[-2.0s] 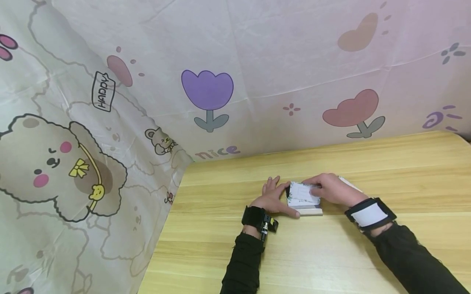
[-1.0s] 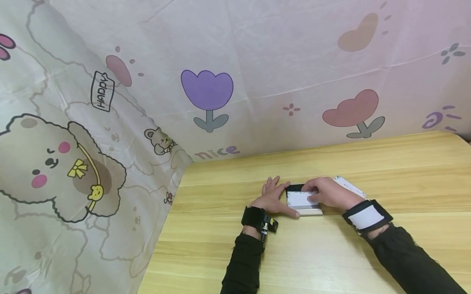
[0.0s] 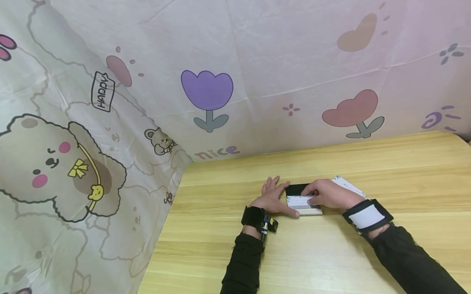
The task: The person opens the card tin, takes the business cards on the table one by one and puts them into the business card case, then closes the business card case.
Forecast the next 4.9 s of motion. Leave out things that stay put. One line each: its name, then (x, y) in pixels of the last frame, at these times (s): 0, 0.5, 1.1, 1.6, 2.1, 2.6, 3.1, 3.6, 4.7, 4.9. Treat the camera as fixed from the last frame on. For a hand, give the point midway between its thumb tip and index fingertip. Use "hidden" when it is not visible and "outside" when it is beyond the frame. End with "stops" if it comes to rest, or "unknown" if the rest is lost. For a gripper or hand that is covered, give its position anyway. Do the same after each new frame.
white business card: hidden hidden (333, 184) (340, 187) (343, 182) (319, 175) (303, 190) (302, 197) (303, 201) (303, 201)
right hand: (310, 202) (314, 194) (342, 185) (346, 178) (348, 172) (326, 171) (312, 186) (308, 193) (350, 182) (354, 183)

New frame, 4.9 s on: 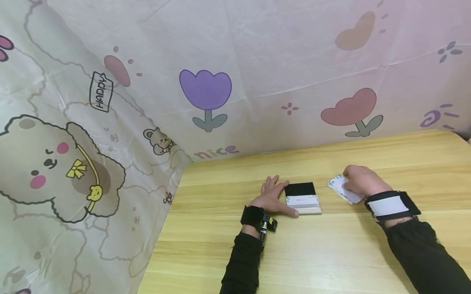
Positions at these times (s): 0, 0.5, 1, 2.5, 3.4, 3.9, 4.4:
white business card: (341, 185) (339, 179) (310, 184) (301, 196) (299, 200) stops
white business card: hidden (346, 186) (346, 186) (346, 186) (346, 186) (329, 179) (340, 183)
right hand: (353, 182) (341, 171) (317, 181) (306, 191) (307, 201) (329, 181) (349, 180)

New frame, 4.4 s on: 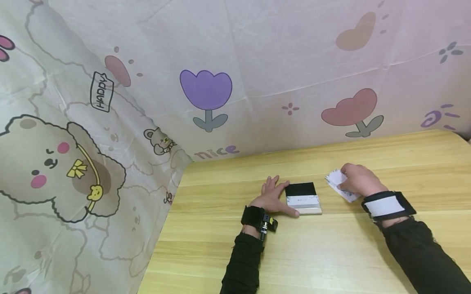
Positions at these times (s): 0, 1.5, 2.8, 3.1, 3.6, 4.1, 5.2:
white business card: (341, 183) (303, 193) (303, 200) (303, 200) (303, 200) (303, 200) hidden
white business card: hidden (349, 181) hidden (342, 183) (343, 164) (311, 181) (301, 197)
right hand: (350, 180) (310, 189) unknown

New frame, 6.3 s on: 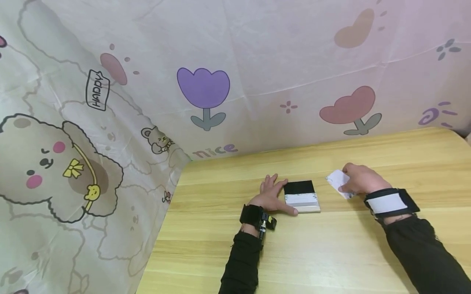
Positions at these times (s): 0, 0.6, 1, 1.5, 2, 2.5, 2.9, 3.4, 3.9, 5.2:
white business card: (340, 181) (330, 168) (307, 182) (301, 193) (300, 195) (298, 198) (301, 198) (301, 198) (301, 198) hidden
white business card: hidden (346, 181) (346, 181) (346, 181) (346, 181) (346, 181) (346, 181) (341, 177) (340, 164) (301, 194)
right hand: (351, 182) (339, 167) (317, 180) (308, 189) (307, 193) (306, 199) (313, 187) (351, 179) (349, 163) (307, 192)

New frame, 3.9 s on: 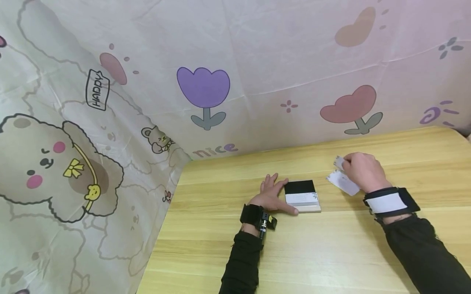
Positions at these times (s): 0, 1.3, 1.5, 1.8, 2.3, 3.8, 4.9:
white business card: (341, 163) (301, 194) (300, 196) (299, 197) (300, 199) (302, 198) hidden
white business card: (344, 183) (344, 183) (344, 183) (344, 183) (344, 183) (334, 169) (302, 194)
right hand: (350, 163) (307, 191) (306, 194) (306, 199) (309, 206) (342, 171) (308, 192)

